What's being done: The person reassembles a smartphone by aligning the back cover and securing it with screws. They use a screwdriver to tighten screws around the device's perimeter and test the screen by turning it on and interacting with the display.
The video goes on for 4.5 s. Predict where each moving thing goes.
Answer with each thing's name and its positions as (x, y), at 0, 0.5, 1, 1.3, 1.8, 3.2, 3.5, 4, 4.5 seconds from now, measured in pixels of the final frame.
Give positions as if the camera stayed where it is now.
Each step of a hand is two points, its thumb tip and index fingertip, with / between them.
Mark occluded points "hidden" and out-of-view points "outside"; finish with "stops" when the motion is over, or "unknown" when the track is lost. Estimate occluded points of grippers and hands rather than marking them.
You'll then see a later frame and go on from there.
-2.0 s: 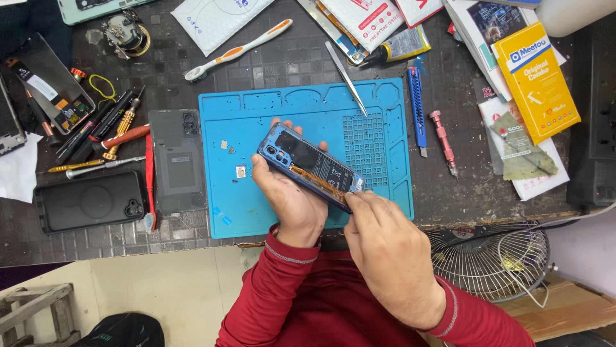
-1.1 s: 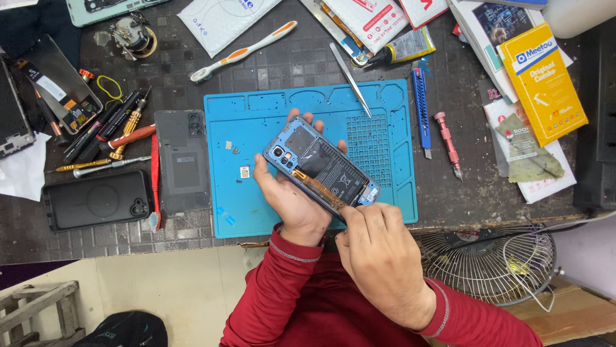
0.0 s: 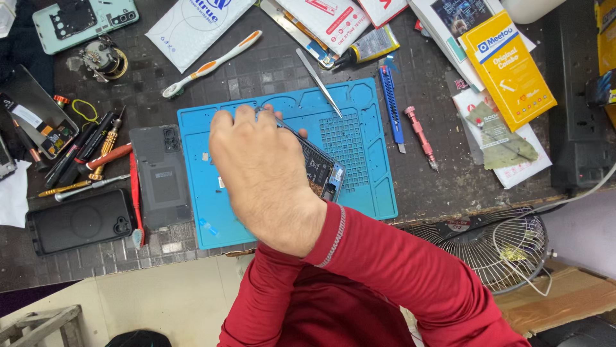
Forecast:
blue smartphone: (310, 162) (295, 159) (296, 158) (302, 170) (308, 177) (325, 186) (325, 185) (321, 182) (315, 182)
metal tweezers: (319, 82) (319, 82) (319, 82) (319, 82) (311, 77) (355, 117) (355, 118) (375, 101) (334, 57)
left hand: (231, 160)/(254, 117) (220, 165)/(243, 119) (221, 167)/(242, 120) (249, 148)/(280, 105) (255, 147)/(299, 109) (283, 149)/(314, 136) (283, 148)/(315, 132) (279, 140)/(325, 113) (263, 152)/(316, 111)
right hand: (235, 157)/(236, 133) (234, 148)/(234, 134) (228, 134)/(220, 130) (311, 81)/(322, 81) (330, 99)/(333, 80) (312, 136)/(315, 123) (315, 135)/(315, 127) (330, 120)/(333, 115) (338, 85)/(350, 79)

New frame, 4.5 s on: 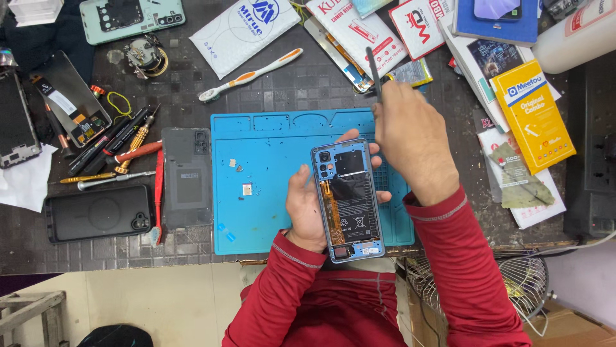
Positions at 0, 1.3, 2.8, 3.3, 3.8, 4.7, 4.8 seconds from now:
blue smartphone: (347, 200) (345, 180) (332, 191) (332, 190) (343, 217) (333, 191) (333, 191)
metal tweezers: (376, 82) (361, 107) stops
left hand: (301, 165)/(355, 131) (312, 160)/(327, 128) (295, 187)/(323, 174) (281, 168)/(306, 156) (336, 150)/(364, 162) (310, 196)/(316, 182) (310, 197)/(316, 184)
right hand: (376, 108)/(388, 104) (354, 227)/(341, 201) (351, 199)/(356, 175) (361, 201)/(366, 190) (362, 224)/(344, 223) (353, 197)/(348, 183) (354, 196)/(349, 182)

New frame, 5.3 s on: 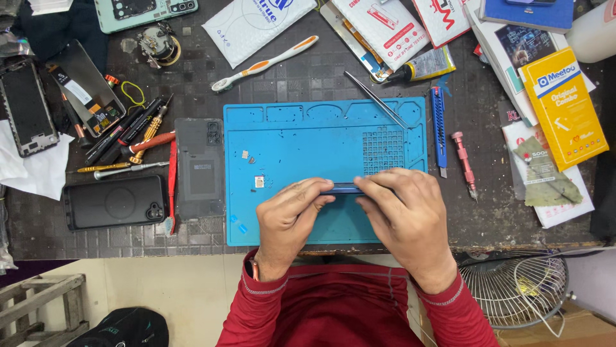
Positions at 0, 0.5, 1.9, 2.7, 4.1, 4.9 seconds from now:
blue smartphone: (344, 189) (342, 201) (376, 205) (364, 193) (321, 193) (323, 190)
left hand: (325, 195)/(327, 183) (324, 215)/(321, 193) (358, 213)/(362, 193) (355, 202)/(356, 172) (311, 199)/(309, 179) (299, 193)/(301, 181)
right hand: (362, 198)/(358, 180) (362, 197)/(370, 187) (393, 204)/(407, 196) (386, 197)/(387, 190) (325, 201)/(324, 187) (330, 197)/(326, 186)

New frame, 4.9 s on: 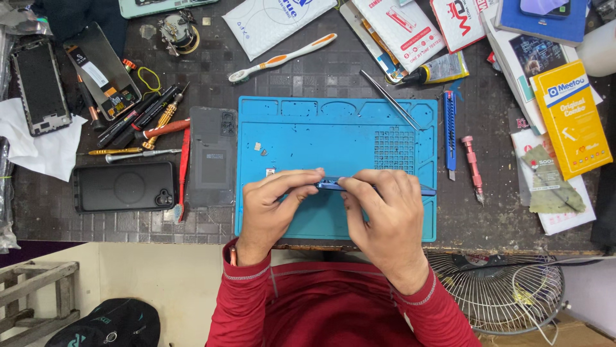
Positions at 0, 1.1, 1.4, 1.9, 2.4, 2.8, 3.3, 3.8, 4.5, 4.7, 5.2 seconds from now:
blue smartphone: (339, 185) (407, 202) (383, 188) (360, 178) (349, 209) (362, 175) (360, 175) (360, 177) (345, 185) stops
left hand: (314, 186)/(317, 175) (396, 205)/(404, 189) (368, 187)/(370, 175) (368, 199)/(315, 127) (306, 225)/(319, 119) (340, 161)/(320, 112) (340, 162)/(318, 119) (307, 138)/(346, 128) (286, 136)/(364, 148) (285, 137)/(366, 155) (288, 135)/(371, 156)
right hand: (346, 192)/(343, 181) (396, 206)/(413, 192) (372, 188)/(395, 178) (368, 195)/(379, 193) (358, 240)/(367, 242) (373, 203)/(398, 185) (371, 194)/(389, 165) (372, 196)/(388, 163) (359, 213)/(379, 189) (357, 210)/(377, 189) (355, 204)/(377, 184)

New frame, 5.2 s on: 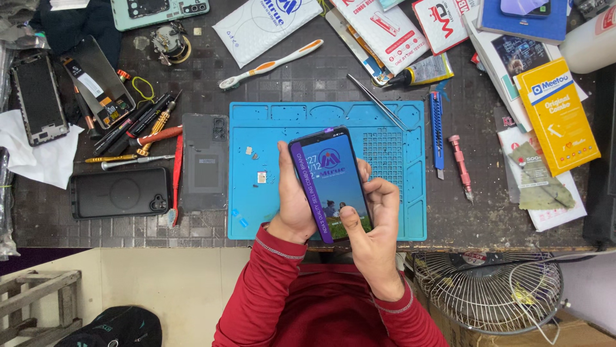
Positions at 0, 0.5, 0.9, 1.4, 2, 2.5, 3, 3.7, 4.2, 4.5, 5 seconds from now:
blue smartphone: (330, 185) (331, 186) (369, 174) (352, 194) (359, 195) (347, 189) (348, 177) (344, 178) (362, 158) (370, 156) (361, 162)
left hand: (274, 142)/(355, 160) (278, 143)/(351, 150) (356, 196)/(344, 173) (340, 206)/(345, 189) (342, 207)/(348, 190) (335, 202)/(333, 176) (314, 183)/(309, 163) (312, 181)/(304, 157) (341, 196)/(328, 168) (340, 195)/(326, 174) (336, 196)/(329, 194)
right hand: (343, 207)/(364, 187) (345, 208)/(364, 183) (366, 203)/(376, 178) (378, 200)/(431, 175) (374, 201)/(376, 192) (365, 196)/(367, 182) (397, 174)/(400, 150) (397, 192)/(407, 179) (370, 185)/(370, 166) (374, 183)/(378, 163) (372, 184)/(371, 161)

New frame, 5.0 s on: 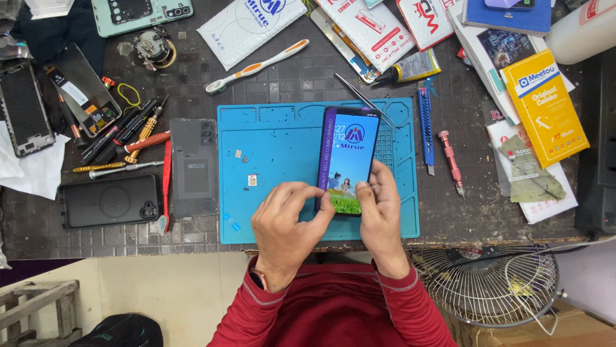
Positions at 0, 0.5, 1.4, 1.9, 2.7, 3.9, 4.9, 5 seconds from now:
blue smartphone: (347, 161) (352, 162) (352, 161) (356, 160) (358, 157) (342, 174) stops
left hand: (323, 196)/(316, 195) (338, 208)/(329, 200) (312, 193)/(305, 191) (333, 207)/(315, 193) (338, 204)/(335, 195) (333, 173)/(324, 149) (330, 166)/(330, 153) (329, 163)/(330, 152)

